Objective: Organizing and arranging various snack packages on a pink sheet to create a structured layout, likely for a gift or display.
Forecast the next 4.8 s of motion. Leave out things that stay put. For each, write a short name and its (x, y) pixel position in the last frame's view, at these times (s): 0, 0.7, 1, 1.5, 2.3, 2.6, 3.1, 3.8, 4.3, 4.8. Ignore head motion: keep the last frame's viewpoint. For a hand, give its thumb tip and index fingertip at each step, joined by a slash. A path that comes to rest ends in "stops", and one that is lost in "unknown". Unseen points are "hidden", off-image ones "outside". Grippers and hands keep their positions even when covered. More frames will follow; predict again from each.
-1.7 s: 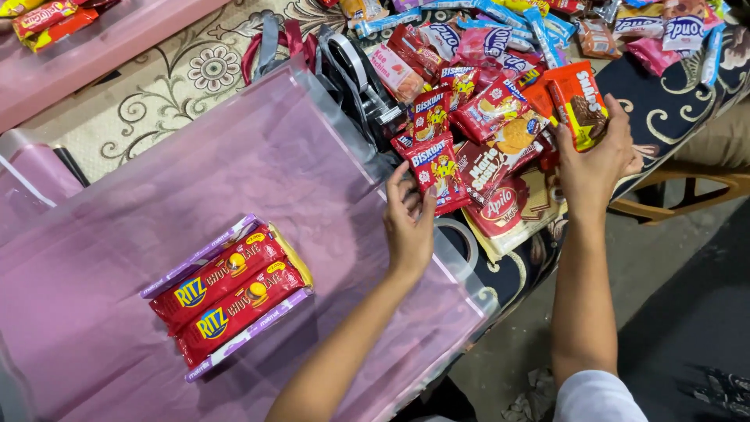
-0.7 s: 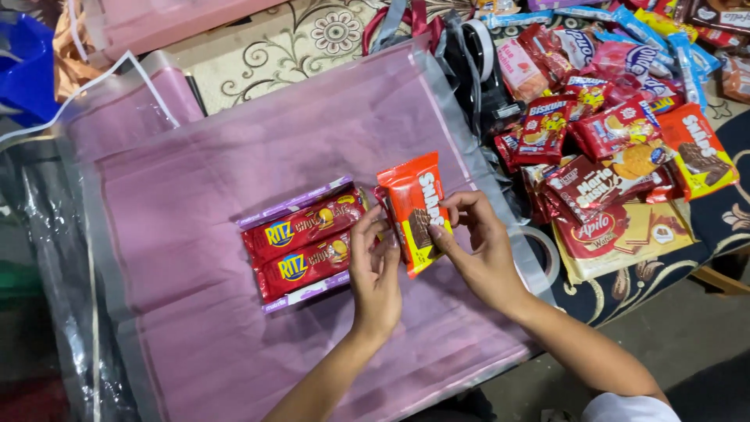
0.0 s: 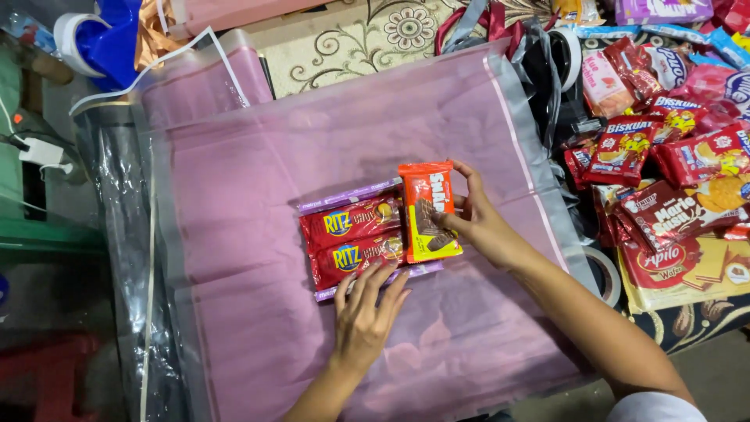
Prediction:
orange and yellow Snips packet: (430, 211) (416, 217) (416, 220) (478, 177) (477, 176) (477, 176) (477, 176) (477, 176) (455, 190) (421, 205)
left hand: (407, 289)/(406, 272) (386, 279)/(400, 271) (386, 278)/(399, 271) (385, 278)/(398, 271) (389, 277)/(397, 273) (393, 277)/(398, 272) (399, 287)/(400, 280) (394, 283)/(397, 278) (404, 284)/(401, 259) (397, 277)/(398, 257)
right hand: (436, 216)/(449, 163) (423, 226)/(424, 183) (424, 234)/(428, 192) (472, 174)/(493, 133) (412, 248)/(406, 213) (417, 245)/(410, 208) (542, 306)/(539, 314) (549, 219)/(546, 235) (439, 215)/(463, 148) (435, 200)/(462, 152)

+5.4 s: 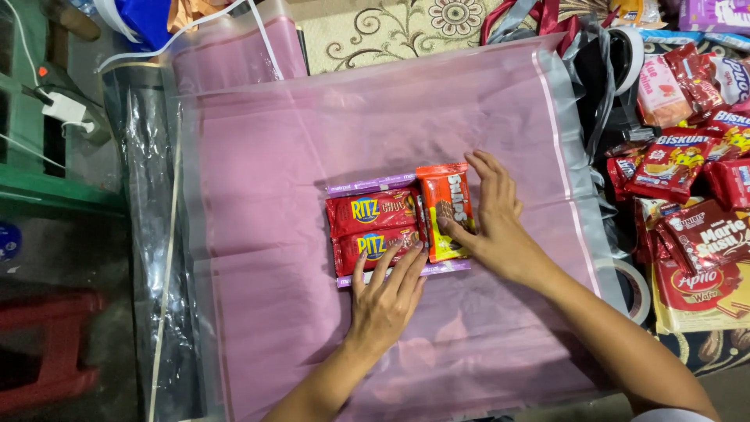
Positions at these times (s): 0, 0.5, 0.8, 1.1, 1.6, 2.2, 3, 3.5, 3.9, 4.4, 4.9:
left hand: (422, 272)/(425, 252) (419, 274)/(424, 252) (419, 275)/(433, 255) (419, 276)/(434, 257) (418, 274)/(431, 257) (419, 276)/(434, 255) (350, 255)/(338, 227) (305, 242)/(267, 210) (307, 242)/(298, 217) (605, 303)/(620, 262) (638, 200)/(658, 166)
right hand: (441, 224)/(465, 159) (435, 246)/(439, 171) (432, 248)/(438, 175) (430, 248)/(435, 181) (424, 231)/(422, 182) (432, 233)/(418, 175) (431, 250)/(418, 181) (434, 254)/(422, 184) (477, 241)/(475, 192) outside/(748, 157) (698, 161)/(710, 160)

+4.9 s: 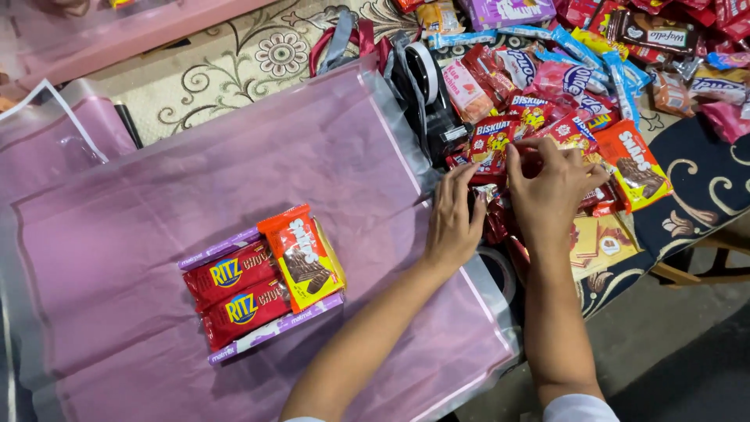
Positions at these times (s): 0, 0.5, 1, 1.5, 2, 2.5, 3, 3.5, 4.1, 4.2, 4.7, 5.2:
red Biskuat packet: (492, 145) (531, 123) (598, 117) (599, 127) stops
red Biskuat packet: (530, 115) (530, 115) (530, 115) (530, 115) (525, 127) (587, 115) (589, 98) stops
pale pink Kue Sachima packet: (466, 93) (466, 93) (466, 93) (466, 93) (466, 93) (466, 93) (461, 93) (519, 83) (395, 169) (393, 165) stops
purple and yellow JellyGum packet: hidden (483, 117) (483, 117) (483, 117) (483, 117) (483, 117) (483, 117) (483, 117) (483, 117) (483, 117) (471, 95) (512, 101)
left hand: (475, 195)/(478, 162) (474, 194)/(472, 161) (477, 196)/(475, 168) (477, 195)/(476, 168) (477, 196)/(479, 169) (477, 194)/(478, 170) (472, 190)/(475, 173) (465, 190)/(446, 159) (408, 184)/(384, 178) (409, 183)/(388, 169) (470, 203)/(486, 216) (446, 185)/(441, 175)
right hand: (506, 150)/(514, 147) (529, 142)/(535, 135) (610, 137)/(607, 128) (528, 153)/(533, 140) (523, 150)/(527, 157) (572, 138)/(581, 146) (481, 143)/(457, 94) (547, 93)/(544, 68) (479, 131)/(486, 110) (474, 142)/(484, 105) (478, 137)/(472, 109) (544, 103)/(537, 107)

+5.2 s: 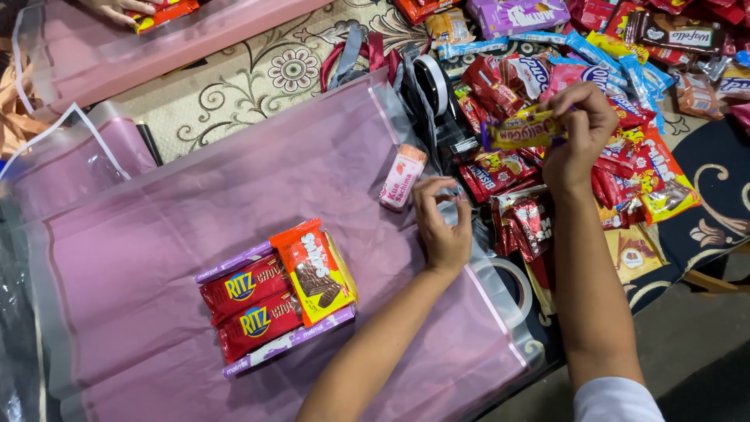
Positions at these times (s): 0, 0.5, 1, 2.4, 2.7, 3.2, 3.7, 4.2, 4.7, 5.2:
purple and yellow JellyGum packet: (521, 130) (460, 166) (434, 173) (426, 174) (427, 167) (426, 164) (429, 167) (416, 162) (431, 157) (430, 148)
red JellyGum packet: hidden hidden hidden (516, 83) (463, 161) (436, 192) (436, 197) (431, 190) (445, 187) (427, 171)
left hand: (459, 195)/(454, 185) (459, 191)/(444, 173) (444, 186)/(426, 185) (441, 188)/(414, 175) (455, 190)/(420, 171) (437, 185)/(431, 183) (431, 192)/(424, 187) (431, 196)/(422, 191) (445, 185)/(436, 174) (452, 188)/(419, 169)
right hand: (561, 110)/(554, 115) (508, 108)/(496, 110) (491, 145)/(500, 121) (532, 111)/(516, 103) (486, 153)/(481, 146) (511, 109)/(507, 96) (506, 129)/(489, 104) (494, 148)/(490, 129) (489, 135)/(488, 124) (493, 130)/(492, 125)

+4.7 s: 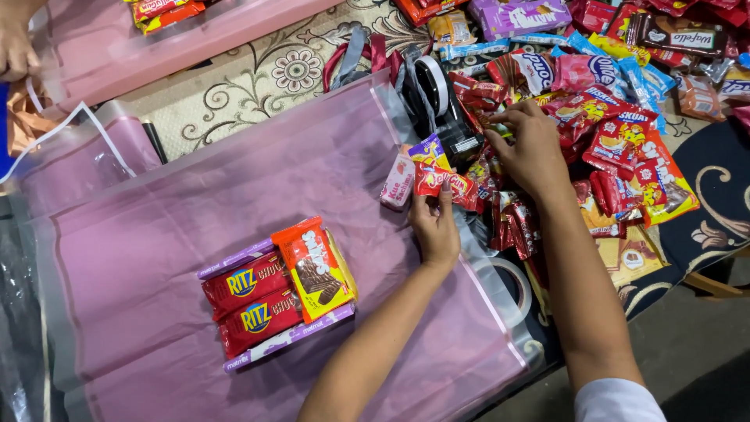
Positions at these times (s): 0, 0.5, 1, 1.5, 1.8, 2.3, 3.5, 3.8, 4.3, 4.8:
purple and yellow JellyGum packet: (430, 156) (431, 147) (444, 140) (457, 152) (411, 180) (274, 259) (259, 288) (251, 293) hidden hidden
red JellyGum packet: (445, 186) (428, 171) (412, 164) (429, 168) (389, 201) (240, 259) (235, 283) stops
green and white candy packet: hidden (497, 95) (462, 142) (465, 173) (426, 199) (314, 232) (271, 254) (258, 273) (266, 270) (262, 275)
left hand: (445, 184)/(436, 174) (452, 187)/(420, 169) (431, 163)/(428, 167) (453, 190)/(432, 166) (401, 235)/(374, 197) (240, 286)/(220, 249) (243, 304)/(214, 275) (243, 301)/(222, 277) (244, 301)/(206, 273) (242, 302)/(215, 281)
right hand: (490, 135)/(488, 124) (493, 130)/(492, 125) (466, 159)/(469, 132) (468, 187)/(472, 151) (434, 213)/(426, 179) (320, 250)/(304, 228) (280, 268)/(265, 248) (267, 286)/(250, 260) (270, 285)/(261, 260) (278, 280)/(263, 260)

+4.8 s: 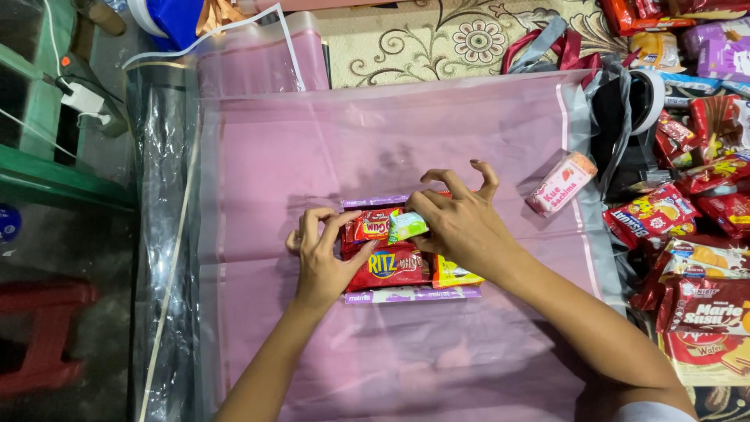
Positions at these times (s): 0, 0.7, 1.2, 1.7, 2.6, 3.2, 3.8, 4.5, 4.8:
green and white candy packet: (407, 225) (393, 232) (385, 244) stops
left hand: (371, 243)/(360, 214) (347, 238)/(361, 221) (335, 252)/(363, 219) (376, 247)/(373, 230) (377, 249)/(377, 234) (378, 250)/(377, 236) (379, 249)/(377, 234) (380, 254)/(377, 230) (373, 247)/(373, 225)
right hand: (417, 236)/(418, 212) (416, 246)/(401, 220) (392, 263)/(400, 234) (394, 257)/(394, 236) (401, 256)/(407, 215) (401, 228)/(404, 208) (402, 229)/(408, 206) (412, 255)/(411, 227) (413, 254)/(414, 231)

